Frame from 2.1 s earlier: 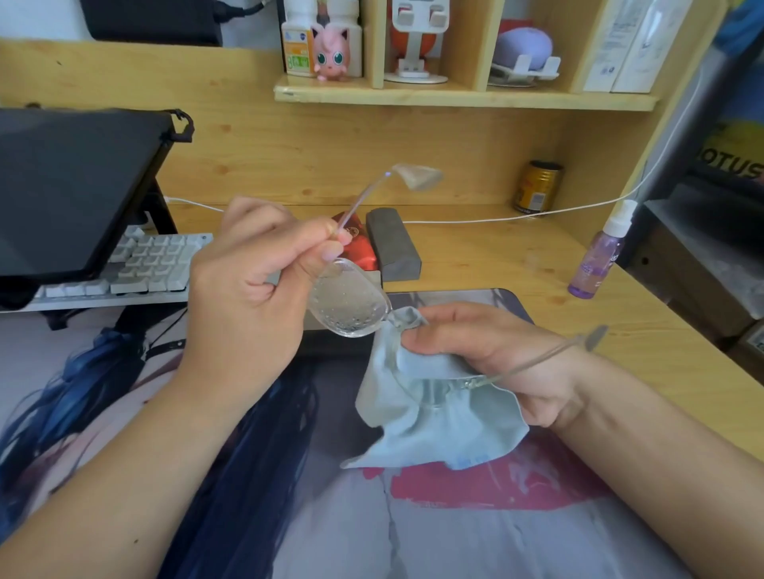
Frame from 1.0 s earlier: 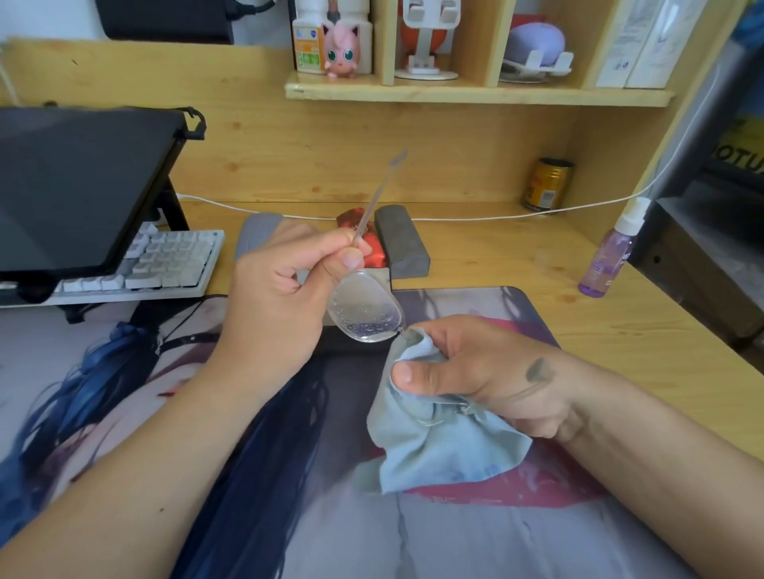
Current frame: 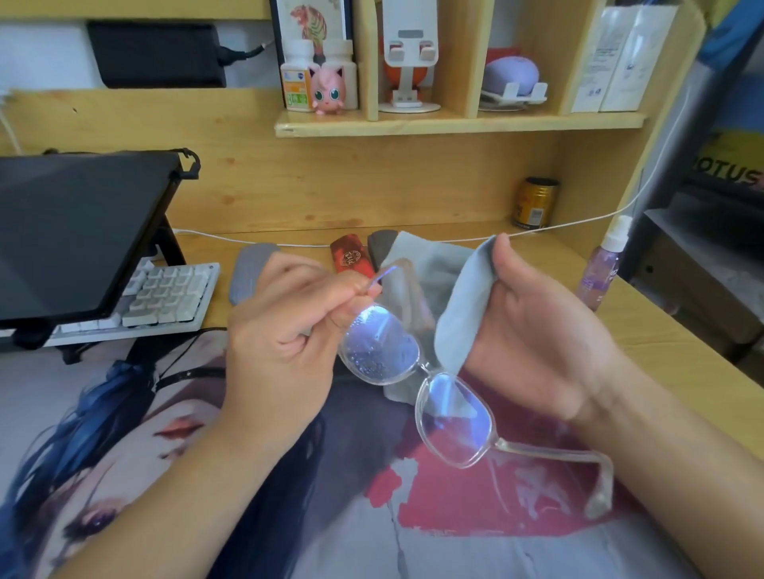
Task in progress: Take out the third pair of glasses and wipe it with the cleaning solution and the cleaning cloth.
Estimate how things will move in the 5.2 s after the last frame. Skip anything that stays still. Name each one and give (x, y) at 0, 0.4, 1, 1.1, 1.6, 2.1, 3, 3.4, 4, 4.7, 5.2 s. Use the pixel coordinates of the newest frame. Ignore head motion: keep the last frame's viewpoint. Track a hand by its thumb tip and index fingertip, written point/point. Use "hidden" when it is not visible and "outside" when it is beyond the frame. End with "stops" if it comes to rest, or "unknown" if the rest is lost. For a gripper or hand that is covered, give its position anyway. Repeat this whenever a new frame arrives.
clear-framed glasses: (425, 368) (425, 370) (430, 395) (436, 400) (442, 414) (436, 446) (421, 432) (456, 445) (457, 420) (464, 443) (433, 373)
light blue cleaning cloth: (444, 298) (416, 358) (404, 367) (408, 367) (412, 415) (424, 417) (433, 401) (433, 408) (442, 384) (439, 405) (444, 368)
left hand: (360, 285)/(370, 282) (371, 294)/(387, 301) (374, 293)/(384, 295) (375, 293)/(388, 297) (397, 311)/(415, 313) (414, 316)/(429, 317) (393, 304)/(409, 308) (429, 317)/(444, 314) (406, 303)/(424, 313) (409, 318)/(425, 321) (373, 288)/(392, 295)
right hand: (483, 240)/(406, 265) (412, 333)/(375, 330) (434, 339)/(385, 307) (424, 359)/(384, 312) (385, 360)/(388, 382) (382, 399)/(368, 383) (413, 398)/(383, 355) (398, 388)/(387, 335) (403, 348)/(386, 317) (410, 412)/(379, 366) (429, 337)/(402, 301)

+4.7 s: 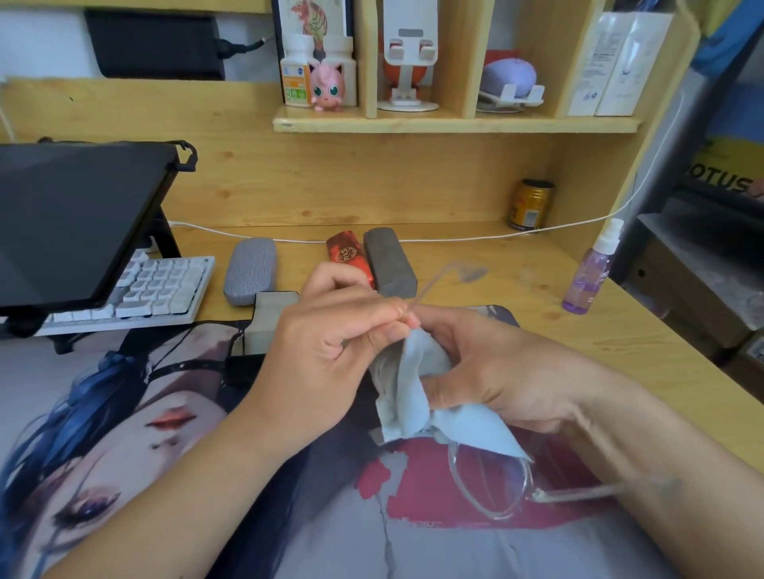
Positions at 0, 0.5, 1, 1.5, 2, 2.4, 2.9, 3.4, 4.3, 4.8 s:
clear-framed glasses: (452, 437) (424, 369) (424, 376) (445, 386) (428, 367) (426, 394) (423, 406) (430, 415) (402, 361) (407, 412)
light blue cleaning cloth: (430, 400) (435, 364) (441, 320) (441, 272) (411, 343) (404, 390) (398, 424) (405, 426) (430, 379) (401, 383)
left hand: (402, 314)/(418, 317) (367, 283)/(385, 290) (373, 286)/(389, 290) (386, 295)/(404, 298) (361, 284)/(378, 281) (384, 293)/(399, 295) (388, 300)/(403, 300) (401, 307)/(416, 312) (344, 278)/(363, 280) (374, 311)/(391, 324)
right hand: (401, 406)/(371, 361) (421, 333)/(396, 297) (444, 280)/(423, 275) (496, 207)/(515, 253) (437, 315)/(396, 329) (403, 390)/(376, 364) (390, 386)/(371, 375) (375, 382)/(360, 365) (410, 356)/(416, 345) (392, 414)/(395, 400)

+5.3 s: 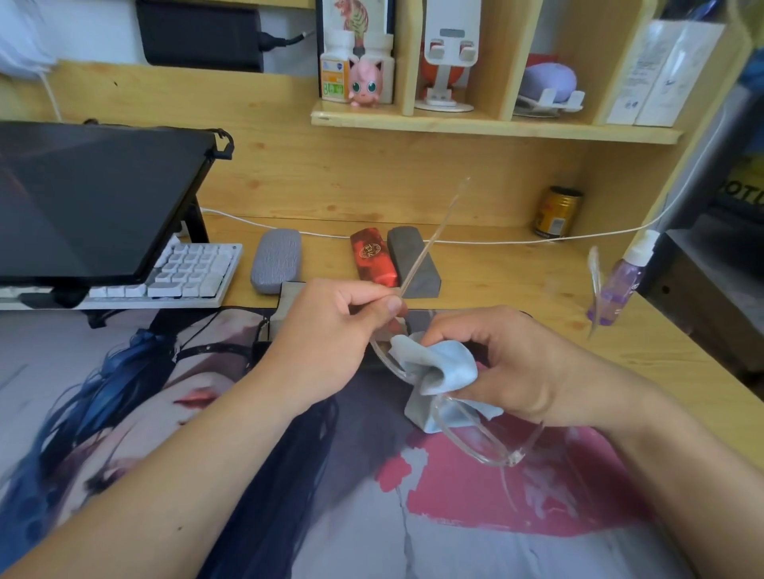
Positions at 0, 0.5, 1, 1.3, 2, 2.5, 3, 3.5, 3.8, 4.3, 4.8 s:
clear-framed glasses: (438, 396) (445, 390) (442, 284) (437, 279) (464, 278) (458, 272) (397, 229) (446, 304) (454, 332) (427, 322) (411, 310)
light blue cleaning cloth: (438, 376) (432, 354) (458, 347) (456, 321) (464, 319) (472, 317) (499, 267) (523, 242) (511, 318) (500, 328) (518, 287)
left hand: (396, 300)/(416, 307) (407, 295)/(423, 308) (380, 275)/(404, 275) (380, 283)/(398, 298) (413, 324)/(424, 324) (417, 329)/(426, 320) (362, 286)/(368, 290) (372, 320)/(379, 325) (379, 332)/(387, 340) (345, 285)/(353, 307) (343, 248)/(344, 257)
right hand: (421, 395)/(418, 379) (406, 376)/(433, 372) (452, 340)/(466, 346) (472, 290)/(437, 274) unknown

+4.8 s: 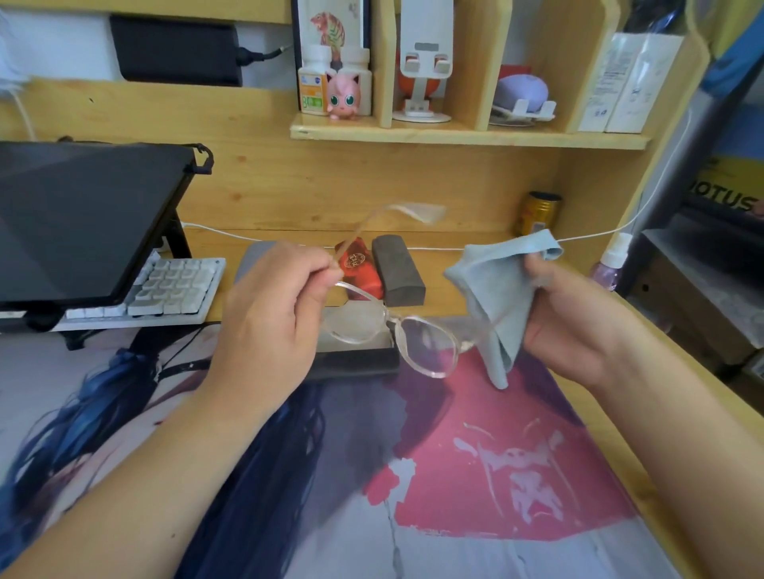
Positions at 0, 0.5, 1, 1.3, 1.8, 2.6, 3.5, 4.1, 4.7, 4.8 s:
clear-framed glasses: (393, 321) (410, 342) (405, 345) (410, 354) (408, 357) (448, 438) (461, 439) (401, 312) (449, 359) (456, 354)
light blue cleaning cloth: (499, 293) (455, 390) (448, 396) (439, 421) (442, 347) (425, 408) (437, 403) (470, 339) (529, 306) (544, 311)
left hand: (323, 262)/(325, 270) (364, 280)/(363, 279) (344, 271)/(344, 277) (359, 280)/(361, 285) (346, 274)/(352, 280) (416, 310)/(418, 316) (405, 312)/(414, 320) (319, 265)/(324, 268) (388, 315)/(384, 320) (401, 326)/(393, 331)
right hand: (522, 253)/(482, 255) (457, 391)/(435, 388) (427, 400)/(426, 411) (434, 434)/(425, 425) (430, 322)/(411, 319) (409, 402)/(385, 371) (398, 386)/(386, 357) (458, 326)/(447, 294) (520, 274)/(522, 282) (531, 275)/(546, 283)

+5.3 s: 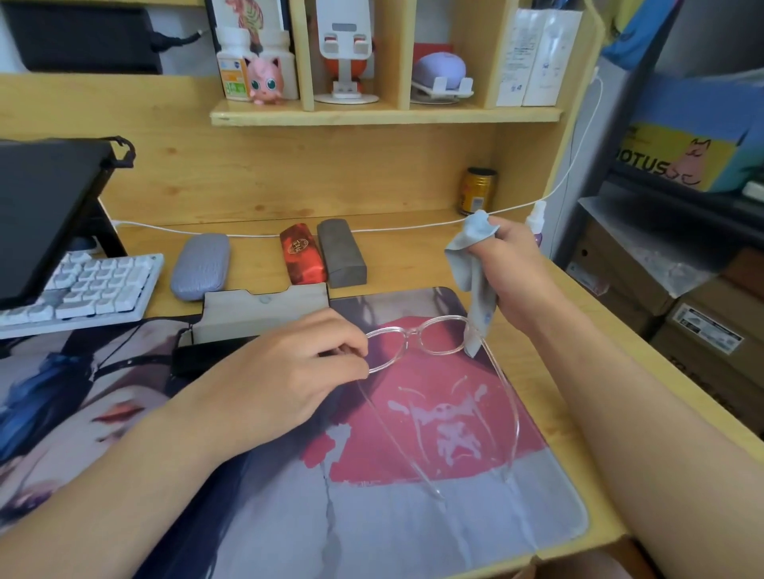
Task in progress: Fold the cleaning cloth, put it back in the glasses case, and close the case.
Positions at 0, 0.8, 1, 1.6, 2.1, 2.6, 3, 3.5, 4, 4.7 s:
light blue cleaning cloth: (474, 275) (288, 256) (254, 236) (328, 288) (309, 266) (314, 287) (304, 294) (304, 263) (294, 263) (297, 274)
left hand: (337, 362)/(360, 371) (264, 225)/(264, 199) (228, 181)/(227, 181) (268, 256)/(289, 252) (250, 242)/(244, 203) (236, 261)/(255, 249) (224, 261)/(242, 262) (249, 267)/(230, 194) (229, 257)/(241, 218) (211, 267)/(241, 245)
right hand: (454, 238)/(465, 257) (264, 207)/(277, 179) (288, 178)/(298, 192) (364, 216)/(347, 239) (369, 240)/(364, 239) (393, 258)/(369, 265) (390, 256)/(364, 262) (372, 260)/(368, 173) (373, 245)/(354, 239) (374, 252)/(371, 238)

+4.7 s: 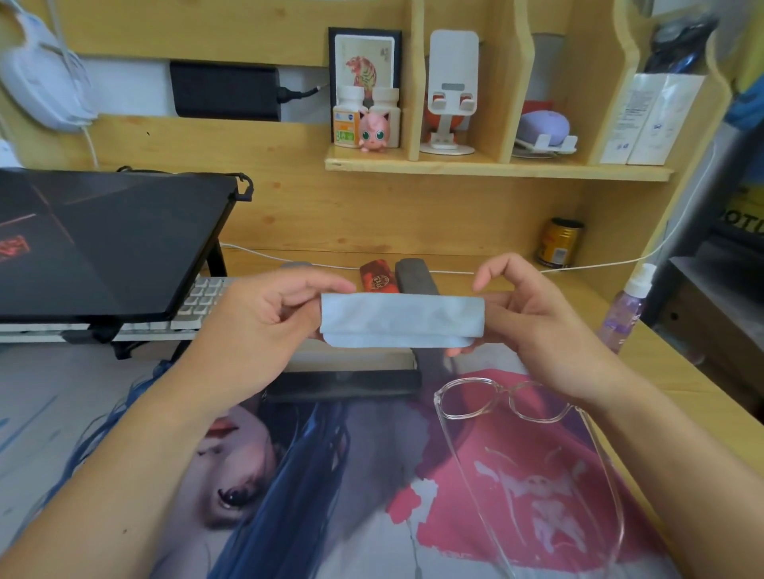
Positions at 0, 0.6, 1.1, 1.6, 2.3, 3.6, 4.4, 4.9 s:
clear-framed glasses: (506, 393) (506, 393) (506, 393) (506, 393) (507, 396) (440, 345) (442, 375) (446, 340)
light blue cleaning cloth: (402, 320) (353, 334) (348, 374) (385, 376) hidden hidden hidden hidden
left hand: (322, 303)/(358, 288) (309, 317)/(315, 320) (291, 355)/(317, 379) (375, 390)/(342, 398) (435, 392)/(436, 395) (364, 335)/(396, 339) (385, 333)/(391, 329) (299, 294)/(317, 292)
right hand: (474, 304)/(476, 291) (406, 319)/(402, 314) (391, 368)/(386, 375) (438, 308)/(436, 323) (573, 405)/(581, 400) (505, 319)/(508, 298) (462, 364)/(449, 365) (469, 343)/(454, 338)

